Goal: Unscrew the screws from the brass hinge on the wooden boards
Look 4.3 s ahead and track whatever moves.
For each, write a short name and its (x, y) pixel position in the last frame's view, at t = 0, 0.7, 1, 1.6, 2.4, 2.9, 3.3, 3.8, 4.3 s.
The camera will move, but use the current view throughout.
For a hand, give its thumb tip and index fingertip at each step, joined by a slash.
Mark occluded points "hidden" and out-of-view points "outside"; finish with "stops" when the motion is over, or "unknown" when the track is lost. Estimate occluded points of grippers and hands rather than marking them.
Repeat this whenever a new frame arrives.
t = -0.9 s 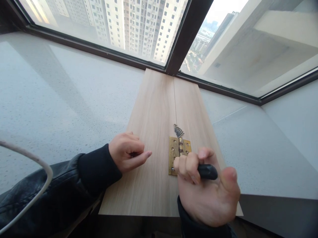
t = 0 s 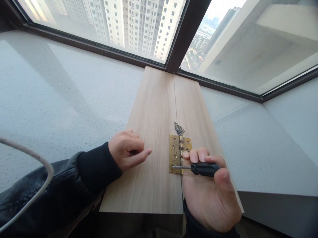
black-handled screwdriver: (198, 169) (196, 166) (203, 166) (202, 168) (202, 172) (201, 172) (201, 169) (204, 171) (200, 172)
right hand: (225, 170)/(213, 164) (221, 170)/(208, 163) (220, 156)/(200, 165) (228, 154)/(198, 163) (242, 175)/(214, 168) (239, 177)/(211, 167) (236, 170)/(210, 162) (238, 172)/(206, 165) (238, 177)/(205, 167)

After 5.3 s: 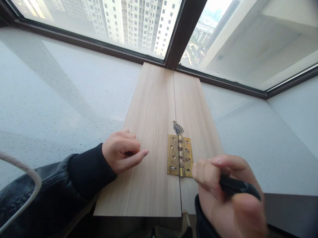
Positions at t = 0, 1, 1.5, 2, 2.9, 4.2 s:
black-handled screwdriver: (230, 185) (188, 173) (182, 181) (187, 174) (181, 115) (260, 196)
left hand: (145, 150)/(124, 158) (145, 149)/(125, 159) (145, 149)/(125, 159) (145, 149)/(125, 159) (145, 150)/(124, 158) (136, 156)/(122, 168)
right hand: (225, 180)/(205, 161) (174, 168)/(179, 172) (185, 176)/(173, 177) (182, 168)/(177, 172) (175, 118)/(172, 122) (256, 184)/(243, 178)

